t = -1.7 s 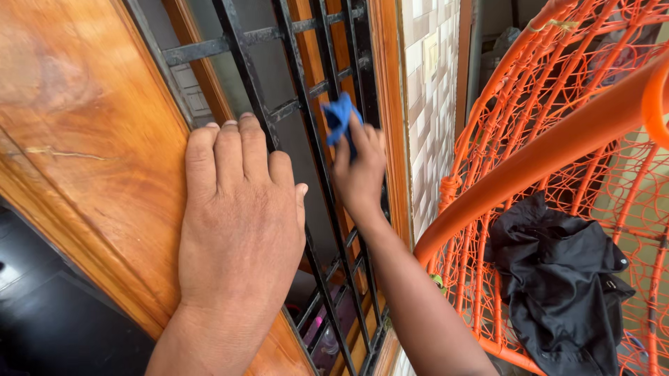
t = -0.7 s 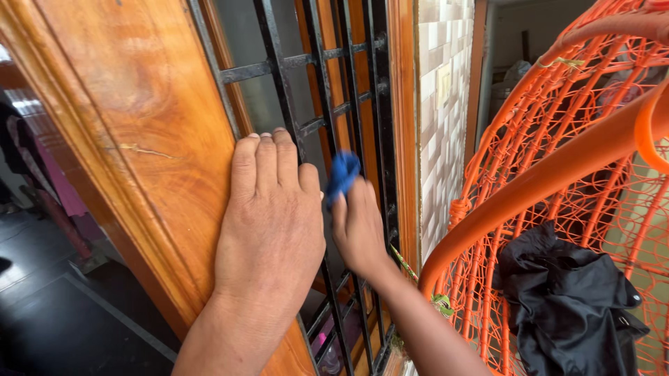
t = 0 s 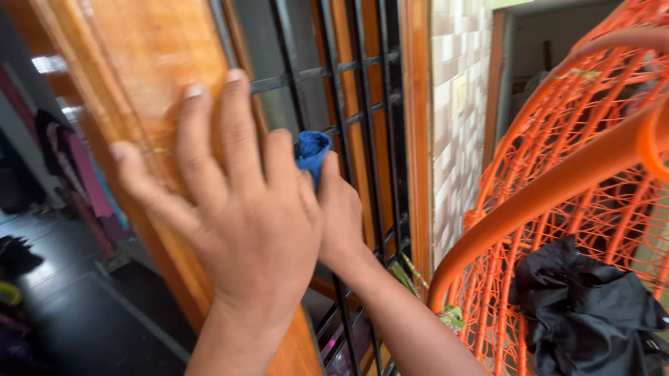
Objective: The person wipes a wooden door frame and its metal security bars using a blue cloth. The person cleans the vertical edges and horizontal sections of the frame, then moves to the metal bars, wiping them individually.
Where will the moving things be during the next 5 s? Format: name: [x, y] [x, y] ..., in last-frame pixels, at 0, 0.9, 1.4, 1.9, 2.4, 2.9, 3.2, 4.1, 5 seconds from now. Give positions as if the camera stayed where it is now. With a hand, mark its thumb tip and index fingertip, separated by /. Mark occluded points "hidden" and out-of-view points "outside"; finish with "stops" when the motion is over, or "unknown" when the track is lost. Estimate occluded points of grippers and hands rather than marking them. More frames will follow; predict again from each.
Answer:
blue cloth: [311, 153] [327, 277] [316, 257] [329, 329] [337, 340] [357, 308] outside [369, 355] [358, 356]
left hand: [273, 153]/[272, 160] [280, 306]/[199, 287] [278, 305]/[196, 286] [288, 303]/[197, 291] [284, 328]/[177, 305] [330, 348]/[331, 337] [332, 348]/[331, 327] [315, 283]/[300, 265] [315, 285]/[300, 274]
right hand: [298, 177]/[316, 169] [313, 322]/[314, 265] [299, 323]/[294, 256] outside/[322, 323] [339, 356]/[339, 346] [346, 333]/[350, 318] outside [378, 375]/[368, 358] [369, 366]/[363, 350]

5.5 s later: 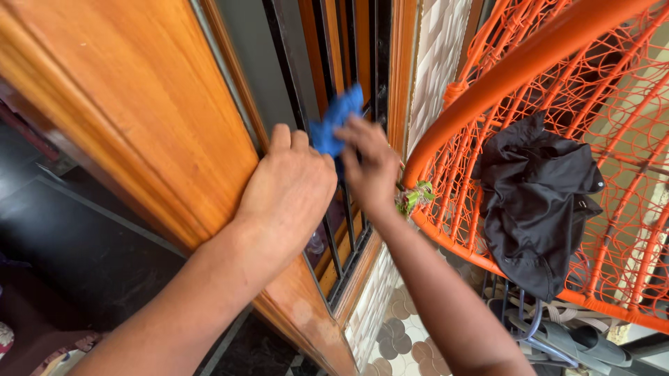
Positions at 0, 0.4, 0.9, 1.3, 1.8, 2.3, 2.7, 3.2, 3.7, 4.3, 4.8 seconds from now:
blue cloth: [337, 121] [353, 245] [358, 41] [365, 159] [369, 229] [380, 151] [377, 203] [355, 274] [357, 228] [359, 217] [357, 266]
left hand: [307, 184]/[299, 175] [301, 206]/[303, 175] [287, 220]/[323, 160] [299, 210]/[322, 156] [285, 222]/[323, 160] [307, 199]/[322, 158] [300, 202]/[320, 159] [304, 195]/[314, 166] [327, 274]/[330, 254] [325, 279]/[330, 265] [334, 285]/[335, 271]
right hand: [348, 145]/[340, 125] [362, 245]/[361, 242] [351, 78]/[358, 53] [362, 188]/[354, 167] [379, 241]/[378, 233] [370, 164]/[367, 159] [369, 217]/[376, 214] [359, 283]/[355, 275] [372, 224]/[360, 218] [379, 215]/[359, 215] [361, 265]/[362, 257]

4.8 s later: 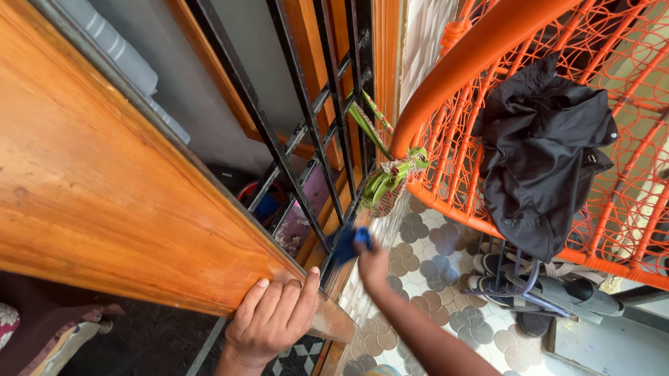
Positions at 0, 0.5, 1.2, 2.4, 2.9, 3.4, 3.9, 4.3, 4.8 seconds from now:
blue cloth: [348, 243] [334, 262] [347, 227] [350, 176] [342, 209] [332, 255] [377, 343] [374, 326] [368, 357]
left hand: [312, 285]/[313, 269] [315, 289]/[315, 270] [312, 286]/[312, 266] [299, 283]/[306, 265] [297, 286]/[301, 272] [298, 291]/[296, 277] [375, 354]/[356, 301] [365, 336]/[364, 309] outside
right hand: [351, 243]/[353, 234] [324, 288]/[319, 268] [343, 255]/[343, 240] [350, 190]/[346, 174] [320, 237]/[316, 225] [338, 278]/[327, 271] [397, 293]/[381, 272] [446, 270]/[436, 264] [429, 301]/[421, 293]

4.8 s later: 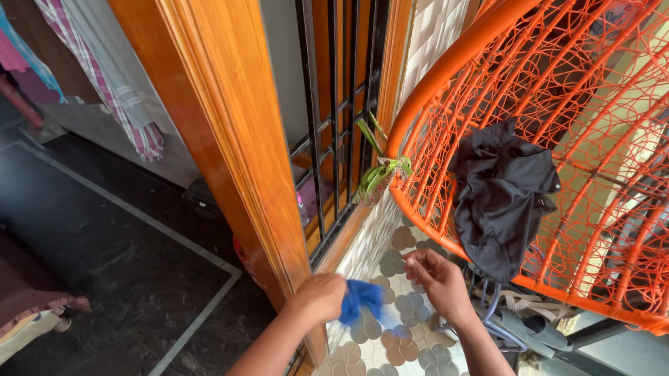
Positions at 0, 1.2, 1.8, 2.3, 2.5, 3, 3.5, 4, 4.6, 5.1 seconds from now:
blue cloth: [362, 301] [338, 265] [250, 151] [297, 298] [284, 285] [213, 114] [299, 314] [286, 252] [311, 296] [308, 311]
left hand: [358, 329]/[367, 323] [334, 302]/[336, 280] [245, 286]/[247, 263] [231, 268]/[217, 234] [220, 268]/[216, 232] [221, 264]/[222, 237] [217, 279]/[213, 253] [250, 286]/[240, 253] [284, 290]/[301, 271] [289, 292]/[301, 268]
right hand: [411, 264]/[405, 261] [341, 264]/[344, 240] [240, 181]/[242, 144] [285, 320]/[288, 297] [272, 302]/[281, 276] [183, 167]/[156, 117] [293, 322]/[271, 310] [261, 263]/[296, 237] [273, 308]/[308, 288] [285, 322]/[315, 303]

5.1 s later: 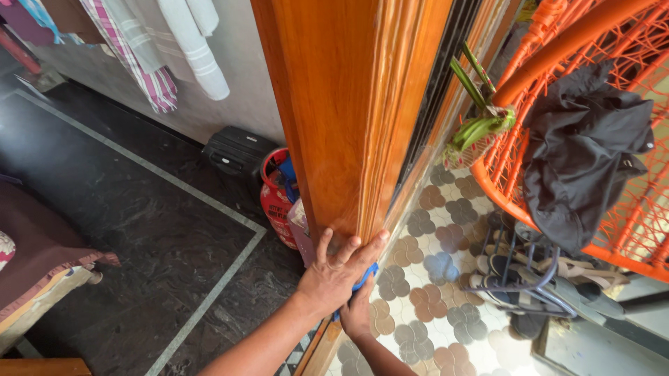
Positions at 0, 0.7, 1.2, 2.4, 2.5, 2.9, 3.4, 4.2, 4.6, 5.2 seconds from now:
blue cloth: [364, 278] [379, 183] [390, 202] [355, 231] [376, 177] hidden outside outside hidden hidden
left hand: [367, 264]/[385, 238] [369, 290]/[359, 250] [387, 232]/[373, 194] [367, 232]/[329, 201] [338, 241]/[297, 181] [376, 227]/[286, 194] [371, 215]/[279, 193] unknown
right hand: [340, 289]/[370, 270] [334, 201]/[396, 167] [340, 236]/[397, 201] [320, 255]/[325, 236] [319, 215]/[332, 182] unknown

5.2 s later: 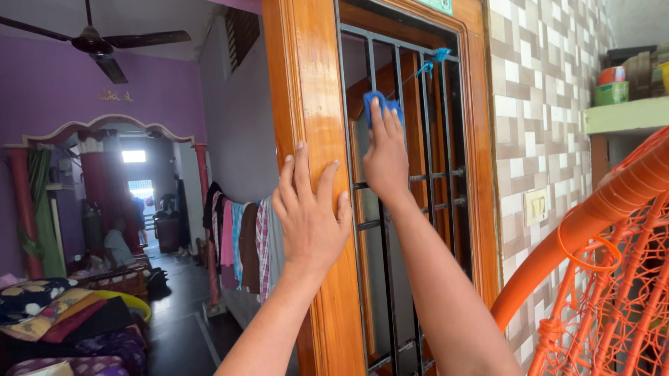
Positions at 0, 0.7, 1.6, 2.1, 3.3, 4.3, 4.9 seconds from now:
blue cloth: [380, 108] [389, 256] outside outside [419, 46] [405, 106] [412, 155]
left hand: [344, 196]/[332, 161] [359, 266]/[354, 226] [370, 375]/[363, 346] outside/[365, 356] [358, 189]/[349, 171] [362, 192]/[355, 170] [367, 261]/[364, 245]
right hand: [374, 134]/[376, 99] [383, 283]/[386, 254] outside outside [407, 73]/[426, 33] [402, 134]/[413, 93] [415, 178]/[410, 154]

